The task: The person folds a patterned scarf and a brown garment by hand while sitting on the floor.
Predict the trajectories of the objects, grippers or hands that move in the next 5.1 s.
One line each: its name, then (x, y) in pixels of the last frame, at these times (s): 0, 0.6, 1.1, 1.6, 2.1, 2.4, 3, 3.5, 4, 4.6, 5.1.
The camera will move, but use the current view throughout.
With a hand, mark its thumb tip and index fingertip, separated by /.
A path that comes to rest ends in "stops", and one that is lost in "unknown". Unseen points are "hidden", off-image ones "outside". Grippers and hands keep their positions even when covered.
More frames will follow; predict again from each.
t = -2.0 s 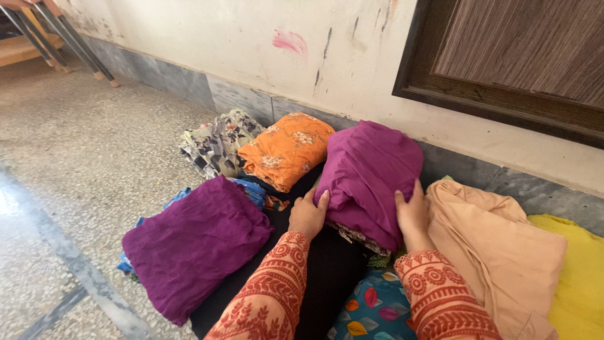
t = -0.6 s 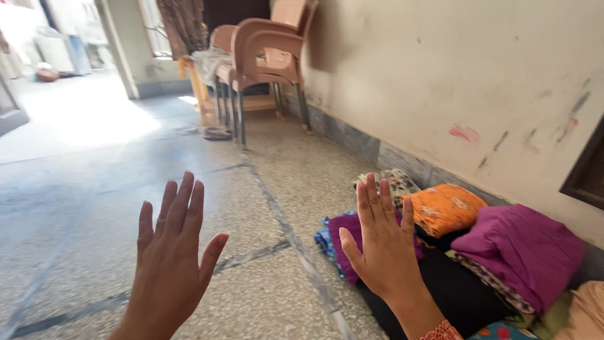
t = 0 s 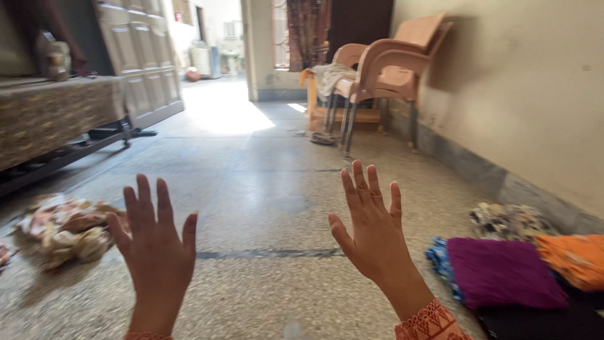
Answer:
olive, rust and cream patterned scarf: (68, 231) (68, 231) (68, 231) (68, 231) (68, 231) (78, 220) (75, 227) (127, 245) (195, 266) (270, 278) (284, 270)
left hand: (195, 215)/(160, 181) (140, 289)/(111, 270) (119, 295)/(86, 278) (121, 294)/(88, 282) (120, 289)/(87, 275) (123, 291)/(90, 279) (138, 280)/(112, 262) (155, 260)/(133, 239) (200, 264)/(185, 238) (239, 325)/(231, 294) (258, 324)/(251, 298)
right hand: (334, 219)/(348, 173) (228, 247)/(228, 211) (146, 272)/(141, 251) (134, 242)/(128, 237) (132, 242)/(123, 233) (132, 250)/(134, 240) (132, 276)/(120, 273) (236, 303)/(226, 301) (310, 280)/(306, 269) (380, 274)/(399, 252) (303, 275)/(296, 260)

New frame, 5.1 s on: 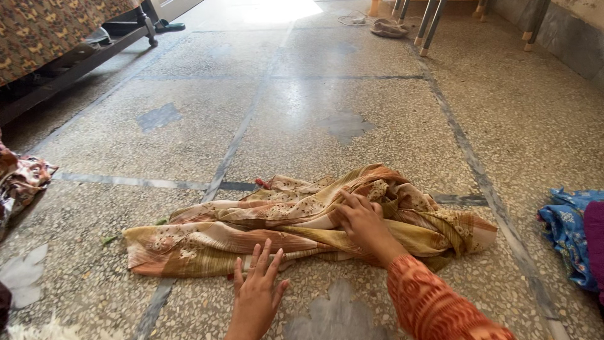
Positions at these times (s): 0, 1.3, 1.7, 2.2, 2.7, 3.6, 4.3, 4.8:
olive, rust and cream patterned scarf: (321, 223) (350, 245) (324, 234) (353, 204) (353, 205) (358, 210) (359, 229) (356, 234)
left hand: (288, 278)/(280, 249) (287, 176)/(283, 178) (197, 174)/(201, 177) (204, 201)/(199, 203) (144, 236)/(152, 257) (311, 93)/(313, 63) (332, 108)/(320, 110) (277, 132)/(295, 143)
right hand: (344, 223)/(336, 204) (416, 187)/(436, 188) (426, 181)/(425, 181) (507, 53)/(507, 59) (513, 36)/(509, 48) (339, 109)/(325, 86) (329, 132)/(322, 135) (291, 118)/(297, 116)

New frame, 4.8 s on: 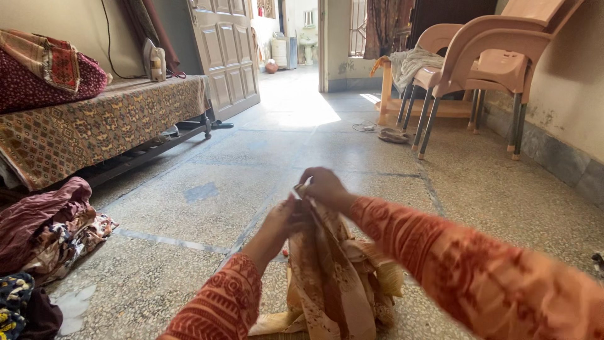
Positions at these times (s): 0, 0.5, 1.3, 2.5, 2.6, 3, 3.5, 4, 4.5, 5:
olive, rust and cream patterned scarf: (335, 274) (308, 258) (305, 254) (316, 255) (316, 249) (319, 262) (330, 288) (333, 274) (318, 249) (321, 310)
left hand: (289, 199)/(301, 208) (246, 193)/(247, 193) (208, 181)/(209, 185) (208, 194)/(216, 195) (198, 192)/(206, 193) (219, 219)/(213, 222) (302, 303)/(299, 278) (240, 240)/(243, 239) (169, 202)/(177, 202) (252, 267)/(253, 269)
right hand: (298, 191)/(303, 190) (370, 192)/(373, 189) (413, 190)/(415, 198) (472, 202)/(474, 210) (489, 196)/(493, 206) (435, 194)/(441, 182) (344, 315)/(361, 319) (405, 205)/(409, 209) (481, 166)/(479, 177) (383, 263)/(387, 268)

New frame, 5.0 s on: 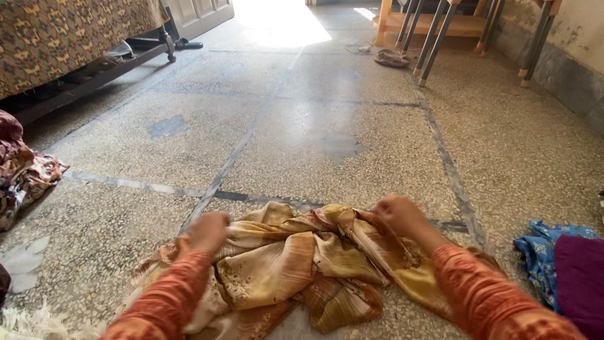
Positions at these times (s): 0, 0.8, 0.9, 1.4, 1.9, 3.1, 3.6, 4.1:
olive, rust and cream patterned scarf: (307, 264) (312, 246) (308, 253) (309, 248) (330, 263) (323, 259) (315, 260) (320, 265)
left hand: (228, 224)/(229, 225) (279, 201)/(279, 211) (278, 200)/(276, 210) (271, 242)/(275, 223) (237, 235)/(236, 233) (264, 261)/(267, 265) (278, 261)/(269, 247) (254, 263)/(257, 260)
right hand: (375, 214)/(380, 219) (418, 149)/(422, 140) (400, 172)/(402, 163) (379, 177)/(374, 173) (394, 178)/(389, 173) (285, 267)/(282, 258) (286, 247)/(281, 243) (302, 224)/(296, 225)

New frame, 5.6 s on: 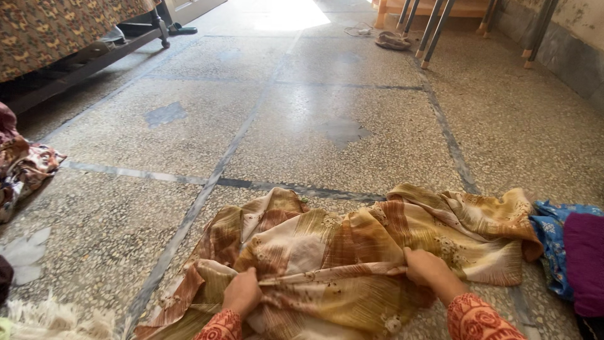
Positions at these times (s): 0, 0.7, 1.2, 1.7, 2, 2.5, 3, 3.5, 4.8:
olive, rust and cream patterned scarf: (340, 255) (337, 182) (330, 190) (326, 215) (327, 209) (328, 214) (328, 213) (327, 212) (333, 211)
left hand: (257, 287)/(254, 284) (210, 228)/(209, 216) (190, 266)/(193, 270) (242, 275)/(243, 263) (284, 279)/(284, 276) (270, 257)/(271, 257) (234, 260)/(215, 260) (237, 240)/(228, 234) (262, 244)/(261, 249)
right hand: (414, 268)/(408, 251) (437, 185)/(438, 195) (495, 205)/(493, 196) (352, 222)/(341, 201) (327, 270)/(314, 258) (312, 262)/(310, 263) (311, 235)/(318, 231) (326, 236)/(328, 240) (335, 238)/(331, 243)

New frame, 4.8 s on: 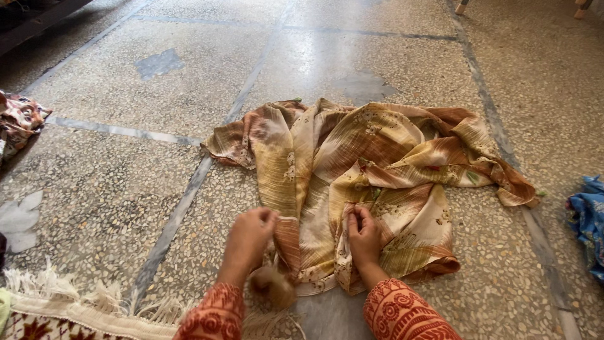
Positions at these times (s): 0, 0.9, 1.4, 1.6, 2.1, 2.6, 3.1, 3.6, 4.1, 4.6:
olive, rust and cream patterned scarf: (351, 184) (340, 190) (354, 193) (354, 193) (353, 191) (358, 195) (353, 198) stops
left hand: (274, 219)/(272, 224) (160, 152)/(172, 142) (280, 217)/(290, 218) (270, 234)/(270, 237) (260, 168)/(263, 175) (247, 176)/(252, 170) (292, 232)/(291, 235) (312, 226)/(309, 225) (320, 232)/(318, 219) (317, 228)/(316, 221)
right hand: (351, 213)/(347, 218) (345, 216)/(342, 217) (344, 218)/(339, 217) (342, 217)/(339, 217) (341, 217)/(338, 217) (333, 218)/(335, 219) (315, 241)/(312, 242) (324, 233)/(323, 230) (324, 234)/(324, 228) (331, 236)/(324, 234)

